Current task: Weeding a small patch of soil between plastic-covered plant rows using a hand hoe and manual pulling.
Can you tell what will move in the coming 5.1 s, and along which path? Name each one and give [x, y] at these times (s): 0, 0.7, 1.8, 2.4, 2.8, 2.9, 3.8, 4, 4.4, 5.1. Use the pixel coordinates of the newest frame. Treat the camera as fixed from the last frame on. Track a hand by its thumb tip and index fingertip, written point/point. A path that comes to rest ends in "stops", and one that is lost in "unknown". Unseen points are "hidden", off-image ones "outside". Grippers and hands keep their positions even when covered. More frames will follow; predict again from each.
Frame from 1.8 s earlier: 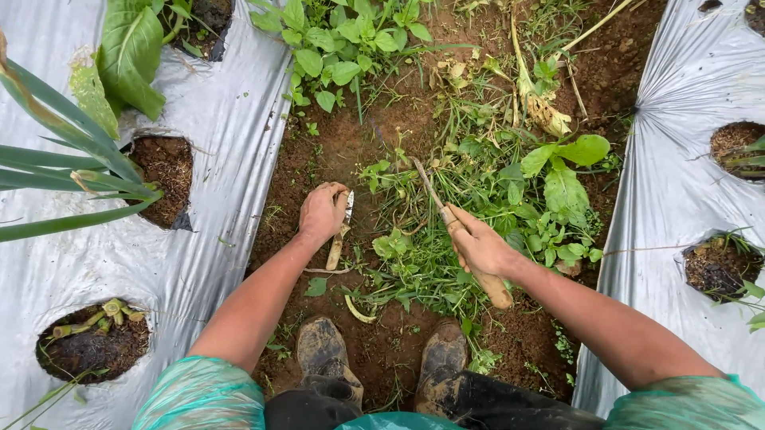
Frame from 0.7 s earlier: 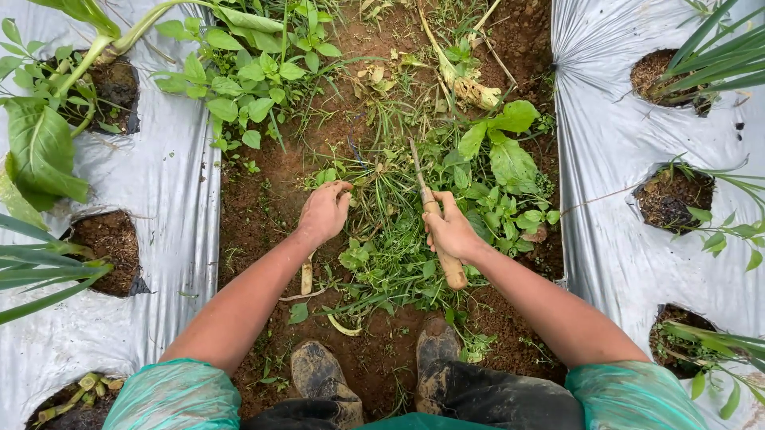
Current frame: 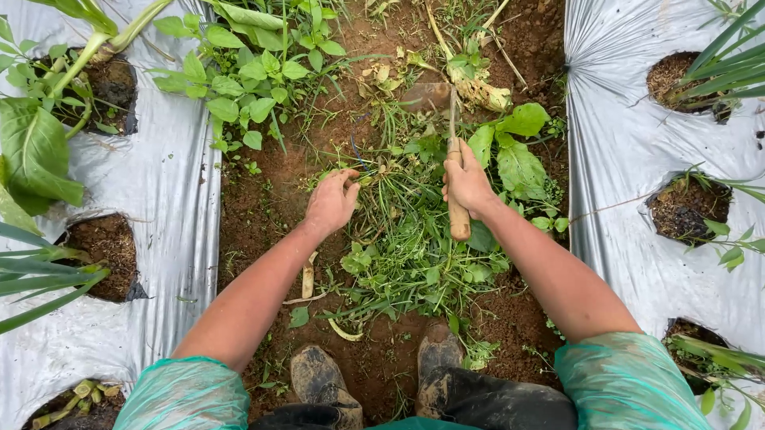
hand hoe with wooden handle: [454, 146] [465, 121] [455, 144] [444, 167] [437, 193] [434, 201] [448, 191] [463, 151] [431, 188] [411, 196]
left hand: [356, 186]/[355, 177] [358, 193]/[358, 185] [359, 195]/[359, 186] [359, 195]/[358, 186] [358, 193]/[357, 182] [359, 193]/[358, 181] [358, 193]/[357, 182] [356, 193]/[354, 180] [347, 192]/[346, 179] [325, 188]/[328, 182]
right hand: [448, 163]/[461, 143] [462, 131]/[470, 119] [453, 154]/[459, 141] [443, 178]/[448, 161] [438, 204]/[441, 184] [436, 216]/[438, 194] [448, 204]/[453, 185] [461, 166]/[470, 147] [432, 205]/[440, 182] [414, 214]/[417, 191]

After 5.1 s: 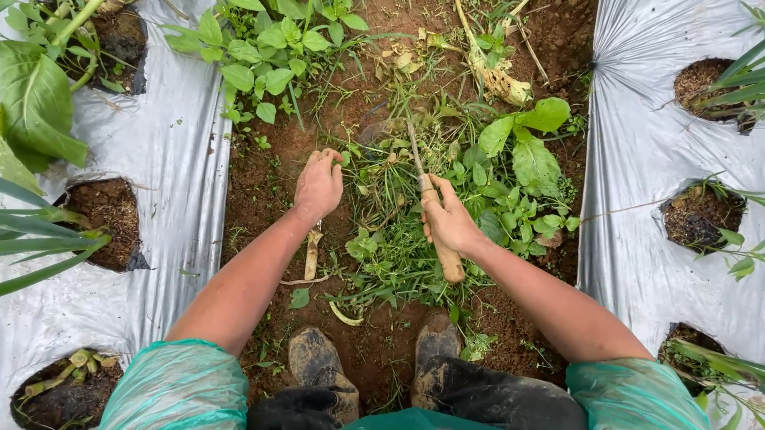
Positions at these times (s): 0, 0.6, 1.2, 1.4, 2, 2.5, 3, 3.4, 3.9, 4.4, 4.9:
hand hoe with wooden handle: [426, 184] [436, 188] [443, 195] [455, 170] [443, 196] [411, 227] [428, 202] [477, 190] [503, 219] [491, 157] [514, 170]
left hand: [336, 169]/[340, 163] [340, 165]/[347, 152] [343, 166]/[345, 153] [343, 168]/[345, 155] [341, 171]/[344, 159] [331, 172]/[333, 161] [338, 170]/[339, 163] [366, 170]/[359, 144] [426, 187]/[423, 162] [417, 208]/[411, 184] [423, 215]/[412, 194]
right hand: [428, 202]/[431, 180] [440, 206]/[443, 183] [447, 212]/[448, 192] [454, 186]/[459, 166] [445, 213]/[448, 191] [421, 244]/[415, 223] [434, 220]/[432, 199] [479, 208]/[485, 183] [496, 247]/[507, 214] [489, 180]/[498, 149] [510, 181]/[522, 160]

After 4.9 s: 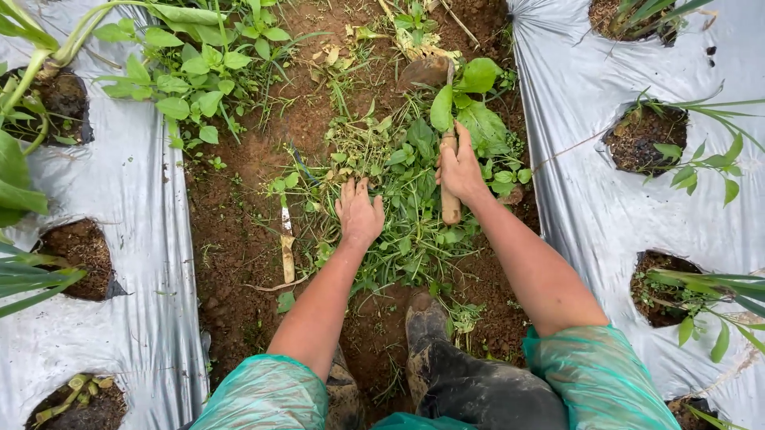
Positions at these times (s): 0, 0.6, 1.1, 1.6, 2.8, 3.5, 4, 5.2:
hand hoe with wooden handle: [449, 135] [433, 203] [439, 193] [421, 196] [431, 226] [423, 203] [446, 178] [436, 215]
left hand: [378, 198]/[366, 180] [379, 195]/[362, 169] [384, 204]/[383, 181] [407, 222]/[382, 187] [394, 250]/[364, 194] [392, 249]/[366, 195] [409, 241]/[368, 192] [396, 237]/[387, 175]
right hand: [446, 146]/[457, 123] [433, 220]/[439, 199] [445, 213]/[448, 186] [424, 212]/[425, 187] [438, 240]/[435, 217] [429, 219]/[428, 194] [452, 194]/[451, 171] [442, 231]/[440, 205]

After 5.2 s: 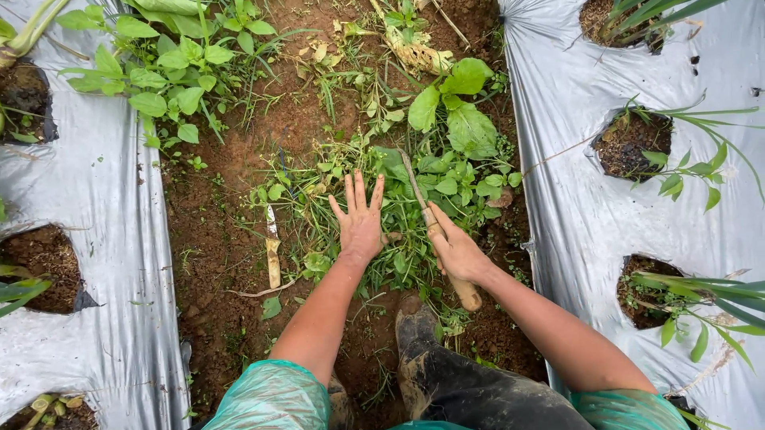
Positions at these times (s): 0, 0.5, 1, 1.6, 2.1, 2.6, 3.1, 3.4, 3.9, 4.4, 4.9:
hand hoe with wooden handle: [429, 217] [425, 171] [442, 162] [441, 157] [440, 153] [440, 155] [442, 149] [453, 126] [425, 174] [461, 137] [451, 153]
left hand: [387, 239]/[377, 176] [402, 238]/[384, 200] stops
right hand: [435, 234]/[432, 207] [428, 189]/[429, 160] [447, 177]/[445, 150] [447, 172]/[446, 146] [446, 169]/[441, 142] [447, 169]/[441, 147] [451, 164]/[442, 142] [458, 141]/[454, 113] [438, 188]/[425, 163] [467, 152]/[464, 125] [459, 167]/[450, 145]

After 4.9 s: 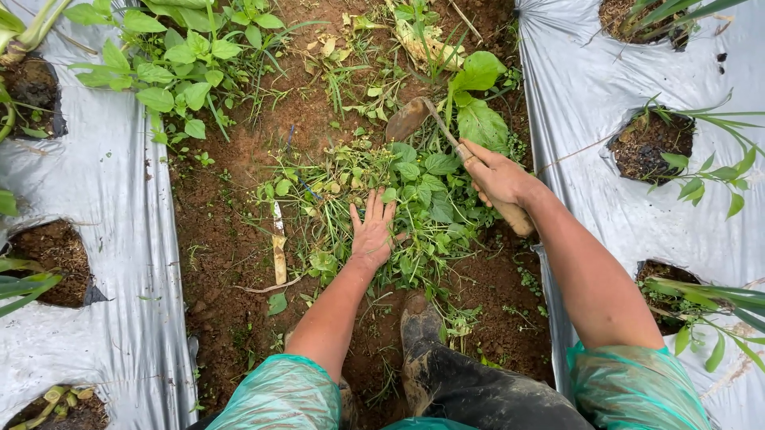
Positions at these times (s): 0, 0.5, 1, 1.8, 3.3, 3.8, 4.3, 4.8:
hand hoe with wooden handle: [464, 153] [463, 152] [467, 143] [463, 216] [480, 218] [471, 244] [476, 262] [471, 284]
left hand: [406, 236]/[392, 198] [406, 233]/[392, 199] [406, 236]/[393, 201] [408, 236]/[397, 200] [406, 236]/[395, 200] [398, 236]/[400, 197] [418, 216]/[412, 220] [404, 223]/[411, 217]
right hand: [472, 167]/[463, 144] [473, 164]/[465, 144] [473, 155]/[469, 129] [470, 231]/[465, 204] [479, 234]/[486, 209] [472, 260]/[475, 236] [469, 273]/[481, 250] [466, 290]/[483, 271]

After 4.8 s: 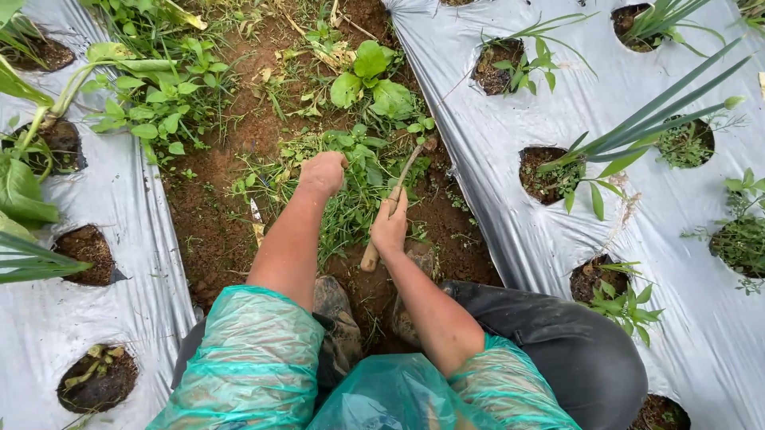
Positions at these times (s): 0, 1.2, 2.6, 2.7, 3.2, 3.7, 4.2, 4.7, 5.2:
hand hoe with wooden handle: [393, 198] [337, 197] [386, 203] [388, 199] [383, 188] [380, 183] [372, 181] [367, 186] [374, 188]
small knife with pale handle: [258, 226] [256, 216] [343, 139] [342, 140] [358, 148] [367, 157] [351, 152] [341, 149] [329, 146]
left hand: [339, 173]/[346, 169] [269, 230]/[252, 232] [350, 157]/[342, 154] [347, 155]/[341, 153] [359, 161]/[352, 161] [372, 173]/[362, 166] [344, 173]/[341, 171] [334, 173]/[333, 170] [323, 166]/[321, 164]
right hand: [387, 199]/[404, 189] [335, 207]/[342, 189] [384, 212]/[389, 200] [386, 208]/[391, 198] [381, 196]/[386, 184] [381, 189]/[383, 179] [377, 189]/[377, 179] [369, 192]/[370, 182] [374, 195]/[377, 186]

